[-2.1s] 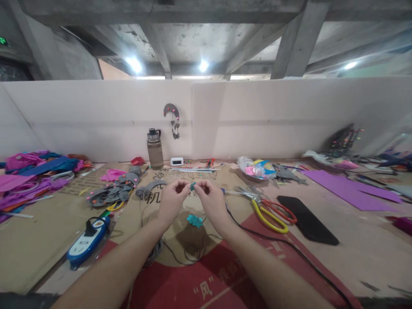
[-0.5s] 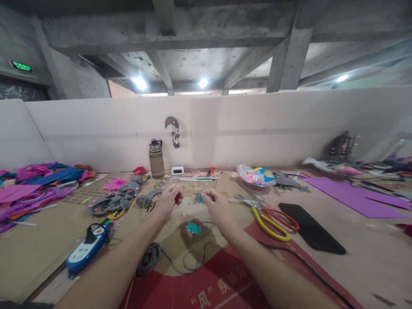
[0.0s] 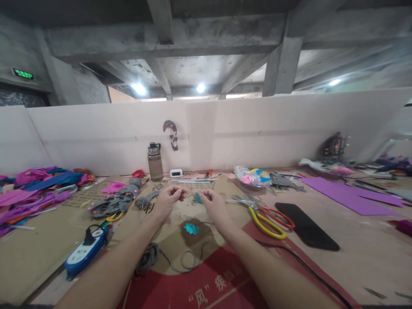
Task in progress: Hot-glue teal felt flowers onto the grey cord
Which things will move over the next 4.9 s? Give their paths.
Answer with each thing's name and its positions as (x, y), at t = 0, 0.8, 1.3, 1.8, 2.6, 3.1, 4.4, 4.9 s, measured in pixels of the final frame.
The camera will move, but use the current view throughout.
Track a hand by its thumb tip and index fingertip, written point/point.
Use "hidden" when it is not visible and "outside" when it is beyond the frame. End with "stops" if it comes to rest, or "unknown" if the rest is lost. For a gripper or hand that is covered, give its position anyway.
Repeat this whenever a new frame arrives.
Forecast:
left hand: (183, 189)/(185, 192) (180, 200)/(178, 198) (168, 190)/(170, 194) (186, 194)/(186, 194) (189, 196)/(190, 198) (186, 192)/(190, 199) (194, 199)/(194, 201) (196, 201)/(195, 203)

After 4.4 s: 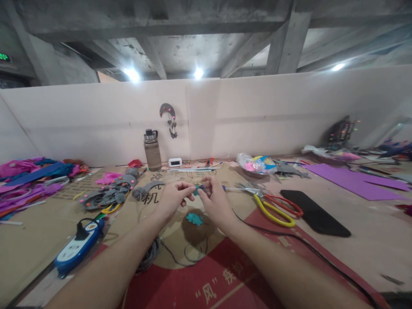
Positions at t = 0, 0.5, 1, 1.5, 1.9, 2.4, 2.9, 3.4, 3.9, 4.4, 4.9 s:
teal felt flower: (196, 191) (196, 194) (195, 194) (190, 186) (181, 178) (184, 181) (180, 179) stops
blue hot glue gun: (223, 188) (223, 188) (223, 188) (223, 188) (223, 188) (214, 189) (206, 174) (204, 174) (201, 176) stops
left hand: (196, 187)/(195, 190) (198, 189)/(197, 192) (197, 190)/(197, 194) (190, 182)/(189, 185) (180, 176)/(179, 176) (182, 179)/(181, 181) (178, 177)/(177, 179) stops
right hand: (201, 189)/(201, 181) (201, 189)/(197, 190) (200, 189)/(199, 191) (197, 189)/(196, 189) (213, 177)/(213, 187) (216, 197)/(215, 194) (203, 185)/(204, 177) (203, 185)/(202, 172) (202, 187)/(200, 176) stops

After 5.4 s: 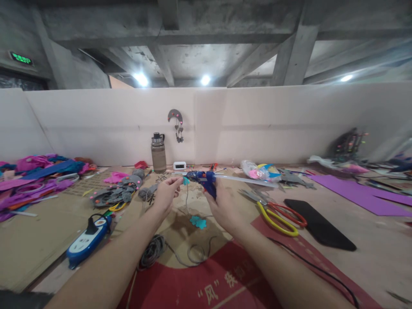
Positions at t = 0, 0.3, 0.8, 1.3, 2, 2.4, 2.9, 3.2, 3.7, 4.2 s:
teal felt flower: (186, 181) (188, 181) (195, 185) (197, 188) (201, 191) (202, 192) (202, 193) (202, 194) (201, 197) (200, 199)
blue hot glue gun: (206, 180) (214, 177) (223, 188) stops
left hand: (184, 179)/(183, 180) (186, 180)/(184, 181) (193, 184)/(191, 185) (195, 184)/(195, 184) (201, 188)/(200, 190) (202, 189)/(202, 191) (202, 190)/(201, 192) (202, 191)/(201, 193) (202, 194)/(201, 195) (199, 195)/(199, 197)
right hand: (207, 191)/(206, 180) (213, 186)/(213, 180) (209, 189)/(212, 189) (202, 189)/(202, 188) (205, 186)/(204, 188) (206, 185)/(205, 189) (206, 186)/(203, 188) (204, 187)/(202, 190) (203, 190)/(202, 194) (202, 191)/(201, 195)

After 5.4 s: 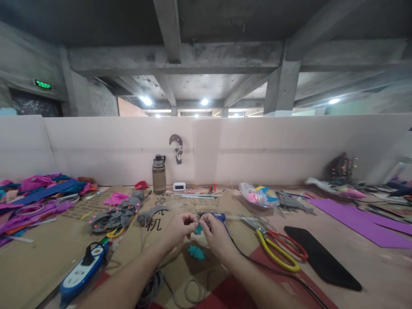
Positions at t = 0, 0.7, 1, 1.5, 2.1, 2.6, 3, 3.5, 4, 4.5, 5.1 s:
teal felt flower: (198, 229) (197, 230) (197, 229) (199, 229) (199, 229) (199, 228) (199, 227) (199, 226) (204, 222) stops
right hand: (201, 220)/(200, 226) (201, 220)/(200, 226) (201, 220)/(201, 225) (202, 219)/(201, 224) (202, 219)/(202, 225) (201, 219)/(202, 224) (202, 218)/(202, 224) (202, 218)/(202, 223) (206, 215)/(206, 220) stops

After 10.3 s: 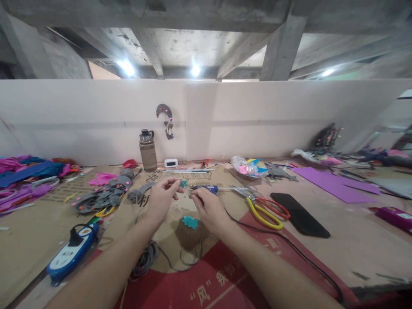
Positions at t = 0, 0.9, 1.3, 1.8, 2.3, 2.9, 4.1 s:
teal felt flower: (183, 184) (178, 178) (177, 180) stops
blue hot glue gun: (210, 190) (206, 189) (210, 184) (203, 176) (201, 177) (199, 181) (198, 183)
left hand: (181, 180)/(181, 181) (173, 174)/(174, 175) (174, 177)/(175, 178) (175, 179)/(175, 181) (172, 178)/(173, 179) stops
right hand: (193, 195)/(189, 199) (213, 197)/(214, 192) (212, 192)/(210, 190) (201, 188)/(203, 181) (200, 190)/(200, 180) (198, 192)/(198, 181) (199, 192)/(197, 184)

